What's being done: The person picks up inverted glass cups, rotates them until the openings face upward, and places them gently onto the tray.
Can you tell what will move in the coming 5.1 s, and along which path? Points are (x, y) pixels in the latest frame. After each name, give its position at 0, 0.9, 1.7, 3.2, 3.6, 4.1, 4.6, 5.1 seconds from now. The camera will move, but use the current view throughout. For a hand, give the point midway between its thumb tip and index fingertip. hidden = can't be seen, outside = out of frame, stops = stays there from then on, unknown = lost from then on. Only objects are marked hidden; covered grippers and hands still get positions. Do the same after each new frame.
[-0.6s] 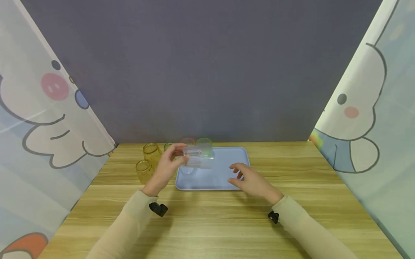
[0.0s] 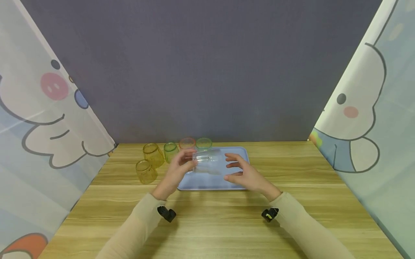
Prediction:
clear colorless glass tumbler: (208, 161) (215, 165) (213, 166) (224, 160) (228, 155) (231, 152) (234, 149) (235, 149)
left hand: (196, 158) (203, 161) (201, 161) (165, 160) (154, 160) (149, 163) (147, 164) (145, 166)
right hand: (225, 168) (226, 163) (225, 164) (230, 158) (231, 153) (233, 152) (235, 150) (236, 149)

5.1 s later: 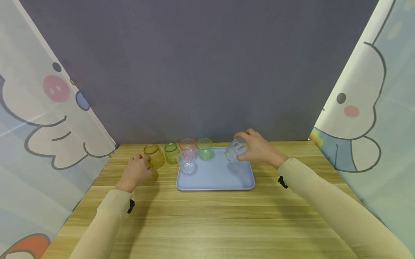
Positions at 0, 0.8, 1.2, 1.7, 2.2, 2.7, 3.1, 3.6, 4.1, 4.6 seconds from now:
clear colorless glass tumbler: (235, 149) (234, 145) (232, 143) (228, 146) (225, 146) (223, 148) stops
right hand: (236, 149) (234, 143) (231, 142) (226, 144) (222, 145) (219, 145) (217, 144) (217, 143) (221, 143) (223, 146)

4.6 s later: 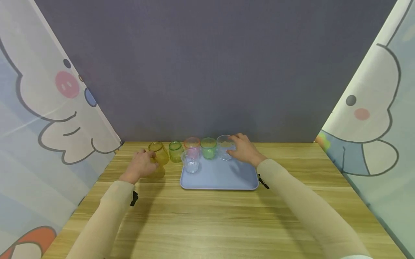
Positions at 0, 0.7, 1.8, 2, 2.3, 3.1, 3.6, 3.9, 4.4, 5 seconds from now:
light amber glass tumbler: (157, 167) (159, 162) (167, 158) (168, 157) (173, 157) (183, 157) (189, 158) (192, 157) (196, 158) (203, 161)
left hand: (153, 162) (155, 160) (159, 152) (161, 152) (164, 151) (172, 152) (177, 154) (180, 154) (184, 155) (192, 157)
right hand: (227, 146) (229, 149) (231, 154) (231, 154) (229, 154) (227, 155) (225, 156) (224, 156) stops

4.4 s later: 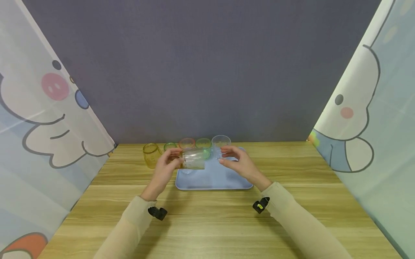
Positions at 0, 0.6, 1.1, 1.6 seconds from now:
light amber glass tumbler: (192, 159) (199, 161) (202, 162) (209, 162)
left hand: (180, 156) (188, 158) (191, 158) (198, 159)

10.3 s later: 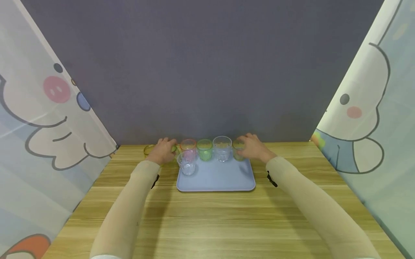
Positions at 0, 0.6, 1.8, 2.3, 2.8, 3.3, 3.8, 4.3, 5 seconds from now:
green glass tumbler with dark base: (176, 151) (174, 150) (174, 147) (178, 146) (184, 150) (191, 154) (197, 158) (202, 161) (209, 164)
left hand: (174, 150) (171, 148) (168, 146) (173, 146) (177, 150) (181, 153) (185, 157) (191, 159) (198, 161)
right hand: (238, 147) (237, 148) (236, 153) (233, 154) (231, 156) (229, 158) (228, 159) (226, 159) (223, 160)

